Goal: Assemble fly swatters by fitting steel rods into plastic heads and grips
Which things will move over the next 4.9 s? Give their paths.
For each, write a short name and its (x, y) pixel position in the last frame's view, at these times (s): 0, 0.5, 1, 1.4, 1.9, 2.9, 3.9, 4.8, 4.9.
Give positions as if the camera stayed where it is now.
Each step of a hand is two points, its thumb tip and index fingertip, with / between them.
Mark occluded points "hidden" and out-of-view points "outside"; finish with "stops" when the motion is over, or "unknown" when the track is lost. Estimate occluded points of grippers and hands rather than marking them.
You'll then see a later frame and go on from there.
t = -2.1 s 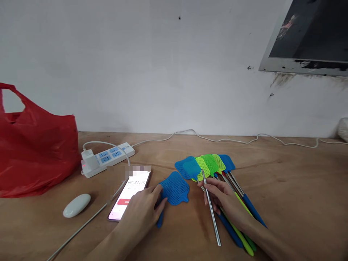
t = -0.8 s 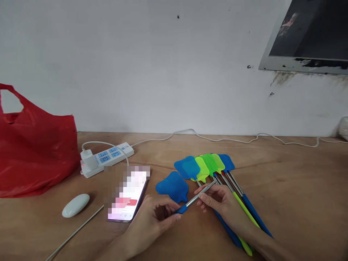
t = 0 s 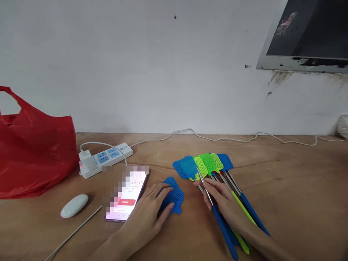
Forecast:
blue plastic swatter head: (172, 194) (174, 201) (174, 204) (173, 201) (172, 206) (172, 202) (165, 180) (166, 180) (161, 177)
telescopic steel rod: (206, 188) (202, 192) (202, 190) (203, 190) (202, 191) (201, 192) (200, 205) (200, 204) (196, 197)
blue swatter grip: (225, 233) (231, 234) (232, 233) (232, 233) (232, 234) (231, 233) (241, 239) (240, 236) (236, 223)
left hand: (173, 204)/(176, 192) (177, 217)/(173, 188) (174, 228)/(173, 189) (175, 213)/(173, 189) (173, 217)/(168, 190) (170, 224)/(169, 188) (162, 182)/(158, 181) (161, 181)/(158, 180) (156, 178)/(153, 174)
right hand: (202, 180)/(194, 186) (198, 187)/(192, 182) (199, 186)/(193, 182) (199, 186)/(193, 182) (198, 188)/(193, 186) (197, 189)/(192, 187) (193, 199)/(188, 206) (194, 202)/(193, 212) (197, 201)/(197, 207)

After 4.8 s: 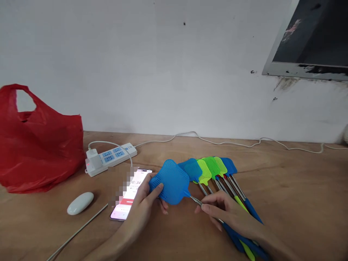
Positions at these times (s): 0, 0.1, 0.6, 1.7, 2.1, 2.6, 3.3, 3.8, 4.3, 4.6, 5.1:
blue plastic swatter head: (171, 182) (166, 178) (160, 183) (171, 175) (166, 189) (181, 194) (194, 167) (194, 166) (197, 164) (183, 166) (183, 166)
telescopic steel rod: (205, 207) (201, 200) (195, 198) (199, 199) (198, 210) (199, 216) (202, 197) (205, 193) (207, 191) (196, 190) (196, 190)
blue swatter grip: (246, 241) (242, 228) (226, 218) (240, 225) (243, 233) (238, 238) (219, 241) (226, 231) (223, 227) (219, 224) (219, 224)
telescopic steel rod: (238, 187) (238, 187) (238, 187) (238, 187) (238, 187) (238, 187) (238, 187) (238, 187) (238, 187) (239, 184) (241, 179)
left hand: (167, 182)/(163, 181) (162, 179)/(158, 175) (178, 201)/(187, 194) (166, 183)/(163, 163) (160, 177)/(158, 167) (169, 185)/(166, 169) (172, 198)/(175, 183) (174, 202)/(177, 191) (174, 204)/(178, 197) stops
right hand: (200, 205)/(198, 215) (202, 204)/(202, 211) (202, 203)/(201, 208) (212, 212)/(220, 229) (215, 221)/(218, 239) (205, 225)/(216, 241) (200, 197)/(194, 190) (205, 192)/(199, 189) (205, 189)/(198, 192) (215, 178)/(210, 176) (241, 180)/(236, 178)

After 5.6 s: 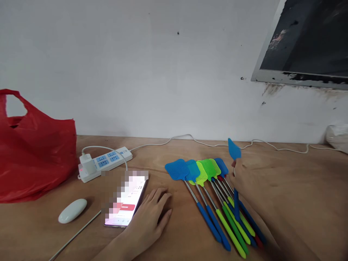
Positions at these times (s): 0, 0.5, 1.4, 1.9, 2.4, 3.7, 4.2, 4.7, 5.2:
blue plastic swatter head: (234, 150) (197, 158) (197, 164) (175, 185) (175, 184) (158, 182) (160, 201) (160, 191) (160, 188)
telescopic steel rod: (235, 176) (219, 190) (205, 203) (210, 226) (205, 231) (204, 224) (212, 216) (211, 211) (205, 199)
blue swatter grip: (237, 206) (249, 228) (212, 241) (232, 251) (221, 255) (239, 255) (236, 248) (232, 247) (197, 242)
left hand: (168, 209)/(174, 199) (168, 208)/(173, 199) (172, 205)/(176, 207) (169, 191)/(167, 209) (167, 189)/(163, 203) (156, 178)/(152, 181) (154, 179)/(150, 166) (168, 208)/(168, 197) (168, 206)/(166, 189)
right hand: (233, 172)/(232, 167) (207, 173)/(208, 173) (200, 179)/(199, 187) (188, 204)/(192, 215) (184, 210)/(193, 216) (186, 214)/(199, 232) (194, 192)/(196, 209) (197, 185)/(198, 203) (204, 179)/(202, 190)

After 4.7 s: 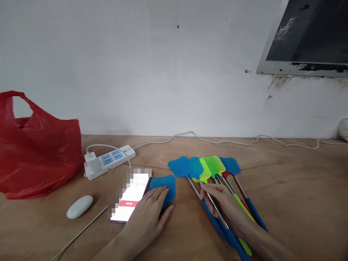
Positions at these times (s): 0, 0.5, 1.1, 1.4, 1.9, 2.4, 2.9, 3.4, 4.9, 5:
telescopic steel rod: (215, 208) (208, 196) (206, 190) (207, 190) (200, 191) (197, 191) (202, 188) (208, 196) (185, 203) (184, 204)
blue swatter grip: (238, 246) (201, 240) (186, 217) (187, 219) (180, 211) (171, 210) (169, 212) (156, 195) (144, 196) (144, 196)
left hand: (172, 205)/(171, 194) (171, 203)/(170, 186) (174, 201)/(172, 183) (171, 199)/(164, 179) (181, 215)/(184, 209) (177, 209)/(176, 211) (175, 204)/(172, 221) (158, 193)/(159, 185) (172, 207)/(169, 216) (172, 206)/(166, 218)
right hand: (200, 182)/(202, 200) (208, 176)/(206, 188) (212, 173)/(207, 184) (212, 174)/(208, 184) (210, 177)/(204, 184) (203, 183)/(197, 189) (217, 175)/(213, 182) (218, 172)/(215, 181) (191, 204)/(189, 206) (191, 204)/(194, 213)

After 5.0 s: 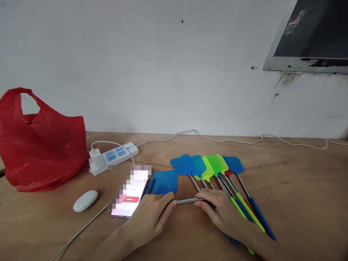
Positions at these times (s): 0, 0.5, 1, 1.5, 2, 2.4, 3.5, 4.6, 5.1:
telescopic steel rod: (187, 201) (189, 201) (189, 196) (189, 197) (190, 210) (191, 212) (191, 219) (191, 207) (194, 210)
left hand: (175, 203)/(169, 214) (178, 200)/(168, 218) (176, 197)/(168, 215) (175, 198)/(169, 212) (177, 210)/(167, 228) (179, 212)/(170, 229) (192, 222)/(187, 230) (162, 211)/(158, 224) (182, 215)/(177, 225)
right hand: (194, 201)/(196, 210) (203, 187)/(217, 206) (206, 184)/(212, 199) (198, 199)/(203, 203) (202, 206)/(212, 220) (208, 209)/(211, 219) (209, 211)/(215, 227) (233, 202)/(229, 207) (210, 208)/(208, 214)

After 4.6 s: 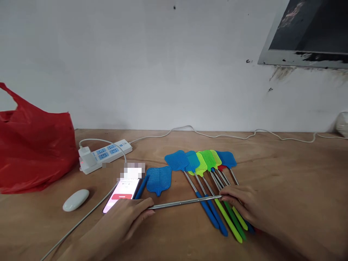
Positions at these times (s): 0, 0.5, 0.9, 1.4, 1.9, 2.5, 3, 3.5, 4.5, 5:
blue plastic swatter head: (177, 160) (177, 160) (177, 160) (177, 160) (177, 160) (177, 160) (178, 160) (179, 146) (170, 179) (170, 174)
telescopic steel rod: (191, 182) (191, 182) (191, 182) (191, 182) (191, 182) (191, 182) (192, 181) (198, 173) (203, 210) (206, 211)
blue swatter grip: (208, 210) (208, 210) (208, 210) (208, 210) (208, 210) (208, 210) (211, 211) (218, 205) (232, 241) (233, 239)
telescopic steel rod: (182, 203) (185, 205) (184, 197) (173, 193) (177, 202) (195, 200) (196, 200) (196, 200) hidden hidden
left hand: (153, 208)/(150, 220) (174, 210)/(169, 220) (175, 204)/(171, 216) (169, 198)/(162, 212) (172, 205)/(174, 204) (162, 200)/(167, 203) (162, 204)/(168, 206) (161, 204)/(167, 207) (170, 183)/(164, 209) (169, 180)/(168, 205)
right hand: (223, 196)/(220, 200) (201, 203)/(199, 209) (201, 183)/(205, 197) (200, 170)/(198, 180) (196, 177)/(198, 188) (196, 188)/(196, 189) (200, 189)/(203, 193) (198, 175)/(197, 176) (186, 196)/(190, 208) (189, 190)/(194, 208)

